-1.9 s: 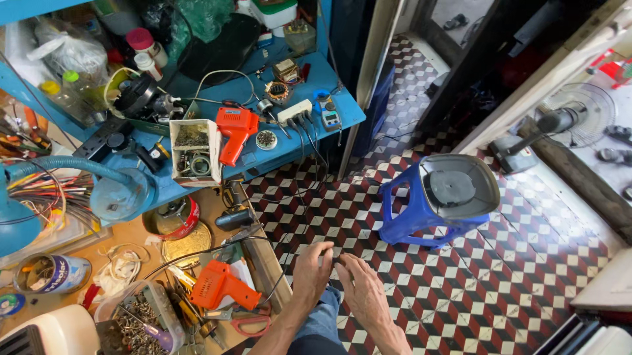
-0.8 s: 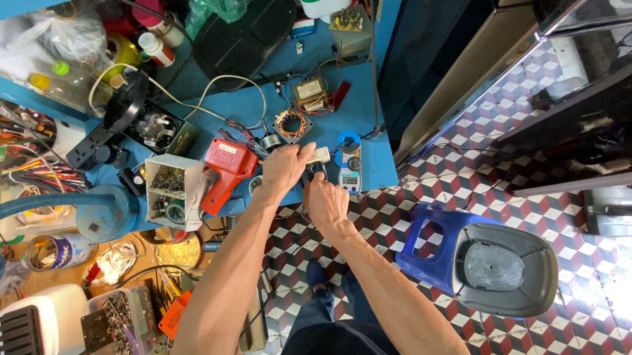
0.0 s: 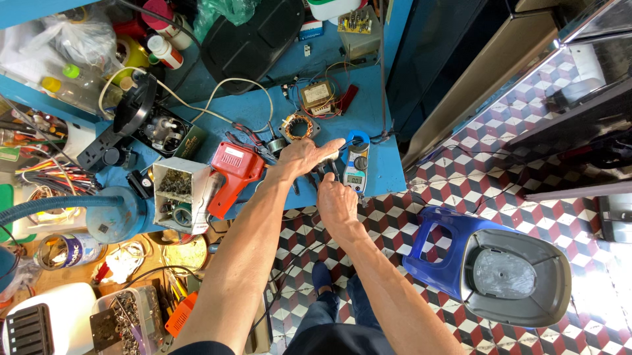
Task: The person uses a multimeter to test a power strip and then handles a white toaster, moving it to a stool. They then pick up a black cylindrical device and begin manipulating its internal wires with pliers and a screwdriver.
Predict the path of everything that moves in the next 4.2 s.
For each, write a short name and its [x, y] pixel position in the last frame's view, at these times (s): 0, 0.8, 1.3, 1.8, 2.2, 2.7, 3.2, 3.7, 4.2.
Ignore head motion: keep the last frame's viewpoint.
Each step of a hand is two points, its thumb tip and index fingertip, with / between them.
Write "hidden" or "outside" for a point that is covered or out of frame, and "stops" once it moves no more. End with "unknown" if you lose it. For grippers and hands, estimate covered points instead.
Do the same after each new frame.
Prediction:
white power strip: [320, 157] [321, 165] [319, 165] [323, 159] [322, 161] [322, 161] [322, 159] [320, 167] [302, 160]
blue clamp multimeter: [357, 163] [357, 163] [357, 163] [358, 155] [367, 156] [365, 157] [381, 167] [370, 115] [350, 104]
black power cord with plug: [329, 171] [375, 253] [363, 245] hidden hidden hidden hidden hidden hidden
left hand: [333, 147]/[332, 143] [335, 155]/[321, 151] [331, 172]/[330, 162] [334, 163]/[330, 145] [337, 168]/[335, 153] [337, 168]/[335, 154] [336, 165]/[334, 155] [324, 179]/[323, 163] [309, 178]/[306, 164]
right hand: [324, 185]/[330, 187] [366, 260]/[368, 264] [365, 226]/[371, 223] [344, 170]/[370, 157] [356, 171]/[386, 154] [353, 170]/[385, 157] [364, 180]/[394, 159] [354, 114]/[392, 109] [366, 157]/[374, 142]

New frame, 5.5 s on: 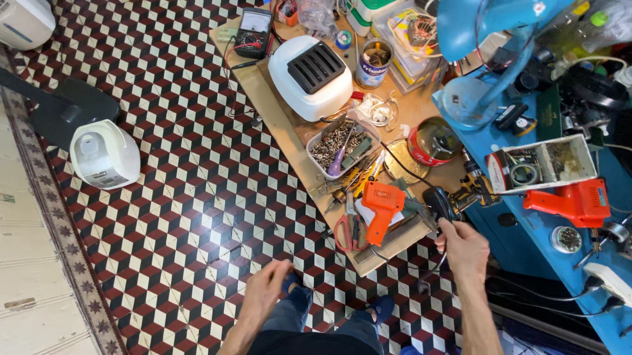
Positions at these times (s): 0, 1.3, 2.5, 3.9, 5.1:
white toaster-like appliance with black vent: [311, 76] [311, 76] [311, 76] [296, 112] [281, 114]
black power cord with plug: [434, 266] [275, 124] [267, 70] [263, 162] [315, 132]
left hand: [290, 262]/[294, 264] [199, 179]/[219, 192] [241, 25]/[245, 48] [313, 118]/[330, 107] [302, 105]/[311, 114]
right hand: [441, 219]/[436, 226] [291, 22]/[298, 3] [253, 108]/[250, 115] [271, 189]/[274, 187] [268, 134]/[273, 153]

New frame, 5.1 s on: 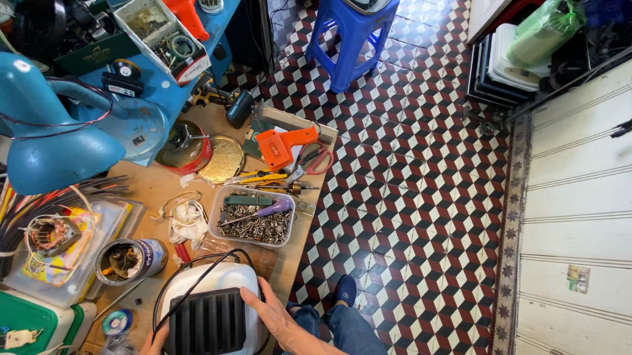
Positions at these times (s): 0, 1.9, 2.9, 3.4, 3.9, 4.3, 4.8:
white toaster-like appliance with black vent: [207, 316] outside [481, 243] [435, 119] [385, 31] outside outside
black power cord with plug: [202, 260] outside outside [531, 40] outside outside outside
dark grey plastic base cover: [367, 5] [367, 5] [367, 5] [367, 5] [367, 5] outside [417, 22]
left hand: [180, 304]/[183, 290] outside/[532, 348] [434, 218]/[433, 216] [385, 112]/[390, 123] [343, 39]/[351, 45] [330, 13]/[335, 21] [326, 0]/[327, 18]
right hand: [245, 286]/[256, 278] outside [551, 229]/[523, 219] [486, 78]/[463, 90] [418, 27]/[414, 40] [380, 21]/[385, 33] [405, 50]/[401, 55]

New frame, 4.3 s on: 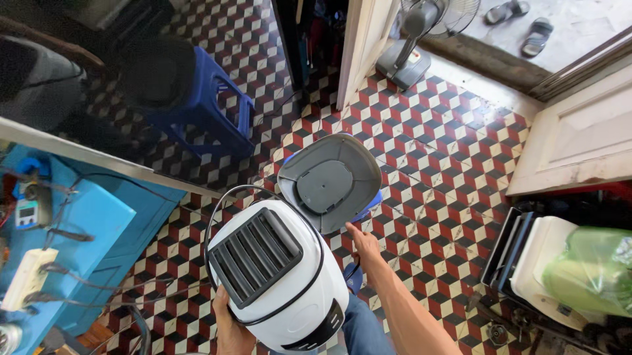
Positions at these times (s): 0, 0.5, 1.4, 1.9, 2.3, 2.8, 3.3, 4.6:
white toaster-like appliance with black vent: [276, 274] [291, 222] [336, 186] [387, 334] outside outside outside hidden
black power cord with plug: [354, 266] [336, 254] [372, 200] outside outside outside outside hidden
dark grey plastic base cover: [330, 182] [402, 240] [398, 225] outside outside outside outside outside
blue plastic stool: [341, 202] [341, 202] [329, 203] [395, 335] outside outside stops
left hand: [221, 287]/[246, 271] [252, 220]/[266, 220] [322, 157]/[322, 164] [364, 300]/[356, 282] outside outside outside outside
right hand: [348, 225]/[354, 239] [380, 267]/[374, 271] [366, 236]/[360, 235] outside outside outside outside outside

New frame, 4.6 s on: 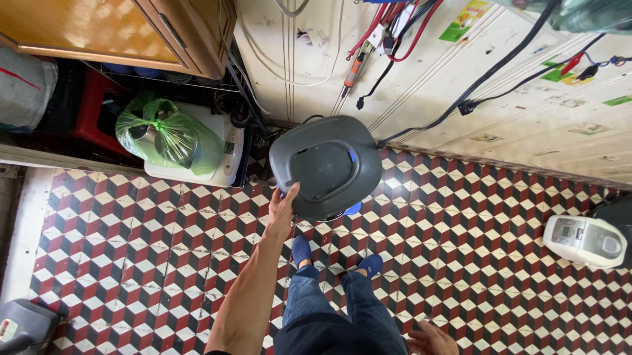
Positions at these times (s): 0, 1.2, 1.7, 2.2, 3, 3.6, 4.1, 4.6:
left hand: [297, 183]/[288, 178] [546, 345]/outside outside outside outside outside outside outside
right hand: [422, 312]/[421, 320] outside outside outside outside outside outside outside

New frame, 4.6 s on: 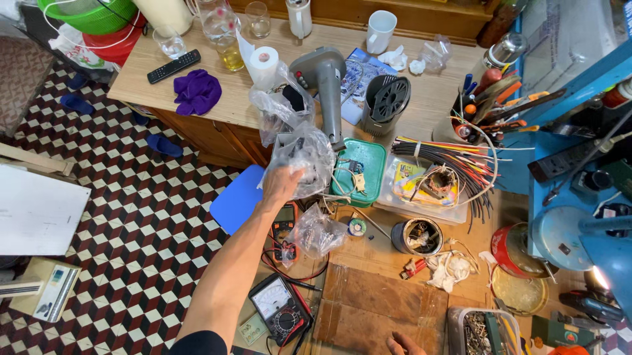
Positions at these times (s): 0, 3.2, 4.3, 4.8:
crumpled clear plastic bag: [301, 160] [294, 179] stops
left hand: [304, 173]/[292, 170] [343, 112]/[327, 114] [361, 297]/[363, 292] [449, 233]/[430, 197]

